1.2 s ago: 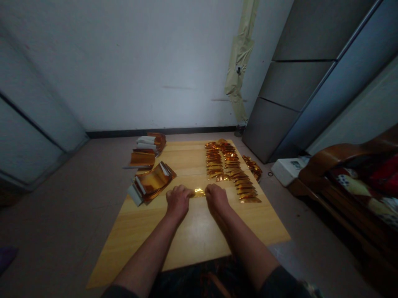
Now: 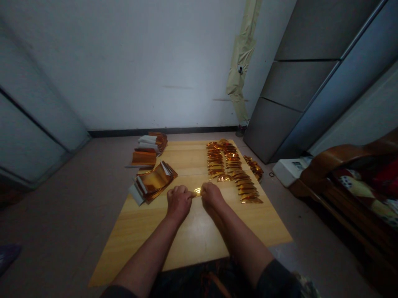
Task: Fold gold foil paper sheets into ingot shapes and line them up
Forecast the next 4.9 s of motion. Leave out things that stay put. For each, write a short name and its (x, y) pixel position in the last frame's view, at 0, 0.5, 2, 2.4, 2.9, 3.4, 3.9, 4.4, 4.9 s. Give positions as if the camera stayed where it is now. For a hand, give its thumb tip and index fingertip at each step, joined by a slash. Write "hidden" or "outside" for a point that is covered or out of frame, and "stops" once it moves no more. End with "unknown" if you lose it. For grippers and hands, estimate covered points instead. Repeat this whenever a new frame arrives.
folded gold foil paper: (198, 192) (197, 192) (196, 193) (197, 192) (199, 194) (198, 194) (195, 185) (196, 187) (198, 188)
left hand: (190, 197)/(196, 195) (189, 198)/(193, 195) (189, 198)/(194, 194) (190, 197)/(194, 194) (189, 199)/(194, 195) (190, 197)/(195, 194) (194, 187)/(191, 180) (196, 186)/(196, 177) (197, 184)/(195, 180)
right hand: (204, 192)/(201, 194) (191, 195)/(200, 191) (204, 194)/(199, 194) (204, 194)/(200, 194) (205, 196)/(201, 191) (200, 193)/(202, 193) (198, 188)/(204, 188) (198, 191)/(202, 190) (198, 191)/(203, 189)

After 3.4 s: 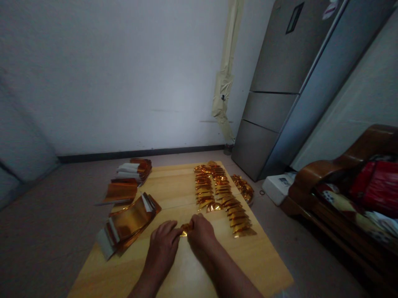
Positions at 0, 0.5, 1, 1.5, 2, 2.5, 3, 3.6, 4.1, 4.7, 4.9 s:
folded gold foil paper: (185, 230) (181, 219) (183, 223) (185, 224) (184, 224) (185, 225) (186, 224) (186, 227) stops
left hand: (176, 236)/(183, 230) (180, 223)/(178, 213) (183, 223)/(183, 209) (184, 219)/(182, 213) (183, 221)/(182, 214) (184, 221)/(182, 215) (184, 223)/(183, 216) (182, 223)/(183, 221) (182, 224)/(184, 221) (182, 218)/(184, 220) (183, 219)/(184, 218)
right hand: (188, 228)/(190, 229) (185, 224)/(193, 222) (185, 229)/(190, 226) (186, 228)/(191, 224) (187, 229)/(187, 228) (190, 225)/(186, 228) (192, 224)/(189, 229) (194, 225)/(190, 229) (194, 222)/(190, 227) stops

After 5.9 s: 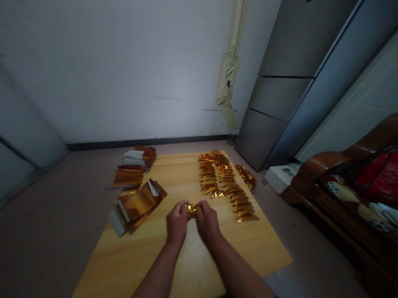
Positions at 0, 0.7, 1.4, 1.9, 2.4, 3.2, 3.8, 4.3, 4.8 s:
folded gold foil paper: (192, 210) (193, 210) (193, 208) (193, 208) (195, 208) (195, 209) (195, 204) (220, 163) (218, 163)
left hand: (186, 204)/(188, 202) (184, 207)/(187, 201) (185, 205)/(185, 197) (185, 205)/(187, 201) (191, 206)/(191, 205) (190, 205)/(191, 206) (189, 204)/(183, 195) (187, 206)/(184, 199) (187, 207)/(186, 201)
right hand: (199, 206)/(195, 210) (200, 206)/(197, 209) (200, 206)/(200, 205) (200, 204)/(201, 203) (199, 207)/(200, 203) (201, 208)/(199, 205) (205, 200)/(203, 202) (221, 164)/(220, 164) (220, 162)/(220, 162)

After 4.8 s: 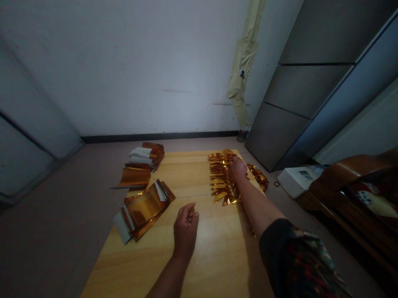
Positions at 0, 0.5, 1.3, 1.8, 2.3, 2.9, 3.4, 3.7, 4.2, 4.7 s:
gold foil sheet with white back: (144, 204) (144, 204) (144, 204) (146, 200) (149, 199) (194, 207) (189, 213) (189, 225) (186, 233) (199, 238)
left hand: (196, 213)/(195, 205) (196, 213)/(195, 206) (171, 200)/(168, 203) (165, 197)/(167, 200) (171, 200)/(170, 207) (180, 212)/(181, 210) (187, 233)/(188, 226) (189, 263)/(194, 264) (175, 229)/(169, 209) (189, 246)/(196, 239)
right hand: (232, 162)/(232, 162) (233, 161)/(233, 161) (209, 218)/(207, 223) (209, 218)/(206, 222) (209, 217)/(205, 221) (217, 205)/(206, 203) (207, 206)/(211, 192) (207, 211)/(200, 198) (207, 216)/(195, 208) (201, 228)/(196, 216)

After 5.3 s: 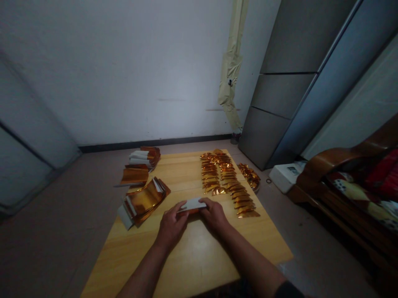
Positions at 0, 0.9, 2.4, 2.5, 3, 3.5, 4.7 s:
left hand: (186, 213)/(186, 203) (187, 208)/(179, 192) (180, 211)/(181, 202) stops
right hand: (202, 209)/(197, 202) (199, 204)/(199, 193) (198, 199)/(197, 198) (199, 199)/(197, 198) (199, 200)/(197, 198) (198, 201)/(197, 200) (197, 202)/(196, 202)

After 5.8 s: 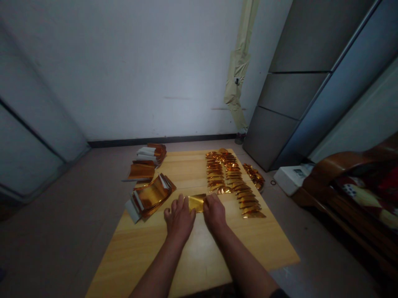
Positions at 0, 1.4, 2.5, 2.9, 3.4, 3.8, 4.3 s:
left hand: (191, 208)/(188, 198) (191, 208)/(187, 197) (185, 215)/(187, 198) (186, 210)/(188, 198) (186, 204)/(190, 203) (186, 199)/(188, 199) (186, 199)/(187, 199)
right hand: (207, 203)/(203, 203) (205, 208)/(200, 208) (199, 214)/(194, 213) (200, 212)/(197, 211) (201, 205)/(199, 208) (203, 198)/(202, 200) (202, 196)/(203, 197)

